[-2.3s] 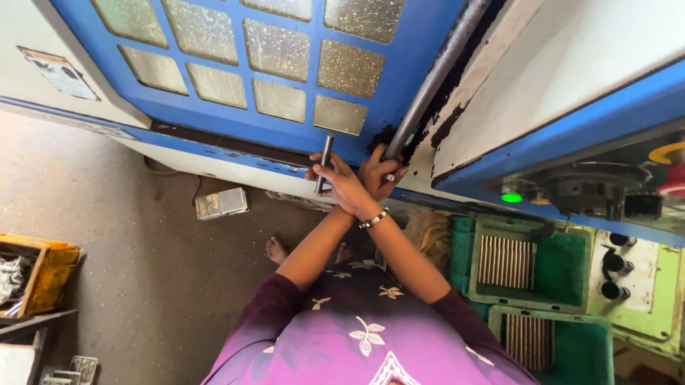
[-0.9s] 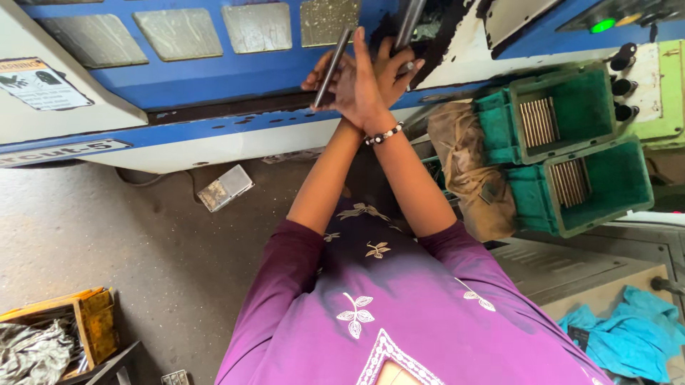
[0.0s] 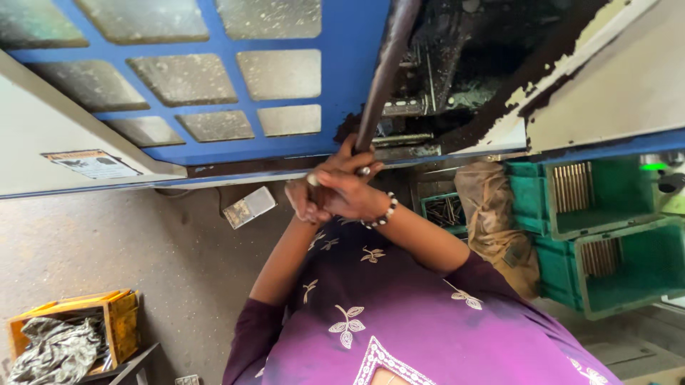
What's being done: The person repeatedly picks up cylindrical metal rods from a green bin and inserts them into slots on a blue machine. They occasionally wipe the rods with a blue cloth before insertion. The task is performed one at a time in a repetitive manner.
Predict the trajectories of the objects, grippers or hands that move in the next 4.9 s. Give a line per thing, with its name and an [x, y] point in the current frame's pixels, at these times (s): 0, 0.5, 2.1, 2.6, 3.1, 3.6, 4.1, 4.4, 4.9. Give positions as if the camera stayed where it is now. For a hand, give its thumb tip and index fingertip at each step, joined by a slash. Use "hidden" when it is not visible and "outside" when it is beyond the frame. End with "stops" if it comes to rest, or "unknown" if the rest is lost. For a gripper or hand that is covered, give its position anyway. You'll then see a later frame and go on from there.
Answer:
blue sliding machine door with windows: [198, 75] [165, 72] [162, 120] [159, 117] [166, 122] [169, 124] [157, 108] [165, 114] [155, 109]
dark steel rod: [315, 186] [376, 119] [287, 26] [264, 31] [270, 30] [253, 28] hidden hidden hidden
shiny machined metal rod: [364, 171] [310, 181] [255, 177] [257, 179] [257, 178] [259, 178] [259, 177] [261, 180] [257, 183]
shiny machined metal rod: hidden hidden hidden [263, 77] [275, 82] [263, 64] [317, 85] [349, 98] [403, 120]
left hand: [370, 168]/[375, 159] [326, 172]/[318, 166] [269, 156]/[267, 156] [269, 159]/[267, 155] [269, 159]/[267, 153] [269, 156]/[268, 152] [273, 157]/[267, 152] [274, 159]/[268, 153] [267, 163]/[268, 158]
right hand: [323, 172]/[304, 211] [401, 62]/[388, 93] [313, 2]/[292, 11] [280, 10]/[265, 25] [264, 13]/[265, 31] [245, 64]/[267, 14] [240, 74]/[267, 21] [243, 69]/[266, 24] [385, 108]/[396, 86]

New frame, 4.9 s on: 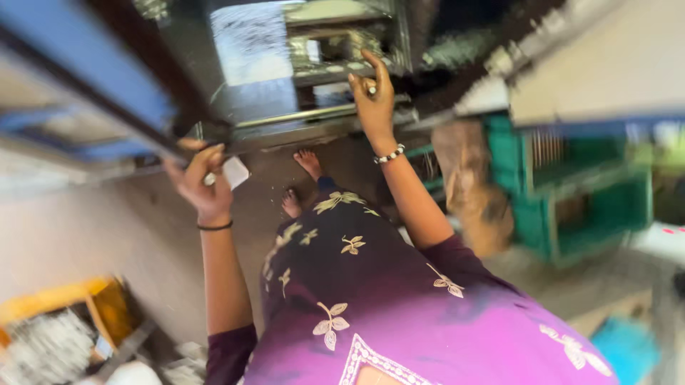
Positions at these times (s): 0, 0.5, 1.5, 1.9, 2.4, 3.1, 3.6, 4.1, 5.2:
blue sliding machine door with windows: [70, 96] [127, 127] [229, 133] [382, 128] [392, 147] stops
shiny machined metal rod: [210, 179] [185, 161] [283, 137] [416, 142] [450, 188] [462, 223] [501, 218] [489, 209] [509, 215]
shiny machined metal rod: [371, 90] [537, 198] [475, 221] [472, 219] [482, 221] [498, 224] [509, 256] [523, 242] [520, 228]
small notched metal gauge plate: hidden hidden [487, 213] [482, 213] [487, 218] [508, 217] [541, 225] [532, 211] [550, 230]
left hand: [219, 154]/[219, 148] [188, 140]/[193, 135] [297, 125]/[290, 116] [435, 137]/[419, 114] [464, 187]/[459, 193] [491, 213]/[482, 215] [528, 207]/[516, 211] [517, 196]/[505, 198] [535, 216]/[530, 217]
right hand: [350, 77]/[361, 50] [542, 163]/[545, 173] [468, 215]/[480, 218] [463, 215]/[479, 218] [468, 218]/[476, 222] [498, 219]/[498, 220] [540, 230]/[531, 232] [544, 230]/[532, 223] [521, 233]/[521, 230]

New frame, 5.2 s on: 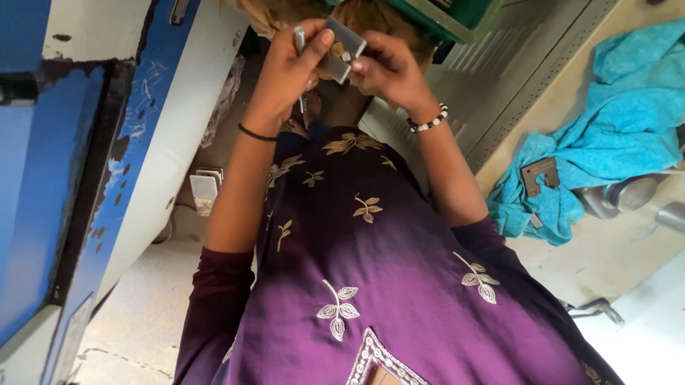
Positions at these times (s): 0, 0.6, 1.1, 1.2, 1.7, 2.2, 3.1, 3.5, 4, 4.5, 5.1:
shiny machined metal rod: [301, 70] [323, 59] [292, 106] [287, 138] [307, 225] outside outside outside hidden hidden hidden
shiny machined metal rod: [347, 58] [452, 61] [388, 225] [363, 242] [319, 327] outside outside outside outside outside outside
small notched metal gauge plate: [340, 49] [359, 35] [352, 20] [352, 20] hidden hidden hidden hidden hidden hidden hidden
left hand: [327, 37]/[338, 35] [349, 18]/[346, 34] [326, 84]/[325, 89] [319, 123]/[318, 127] [332, 214]/[335, 216] outside outside outside outside outside outside
right hand: [352, 64]/[352, 59] [431, 60]/[443, 63] [377, 231]/[394, 213] [351, 248]/[366, 230] [314, 328]/[321, 325] outside outside outside outside outside outside

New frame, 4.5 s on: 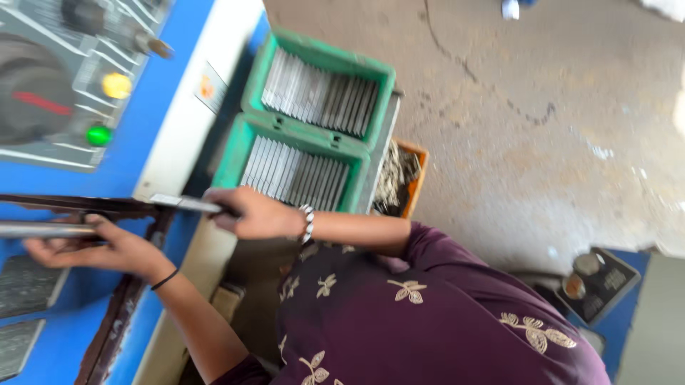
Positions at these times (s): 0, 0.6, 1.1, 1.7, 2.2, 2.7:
shiny machined metal rod: [193, 204] [56, 302] [68, 287] [70, 299] [55, 311] hidden
left hand: [92, 216]/[39, 235] [104, 187]/[69, 196] [113, 188]/[87, 192] [90, 209]/[79, 210] [100, 217]/[72, 226] [113, 377]/[147, 300]
right hand: [220, 223]/[206, 211] [77, 311]/[76, 300] [96, 290]/[89, 286] [101, 296]/[94, 298] [78, 296]/[62, 295] unknown

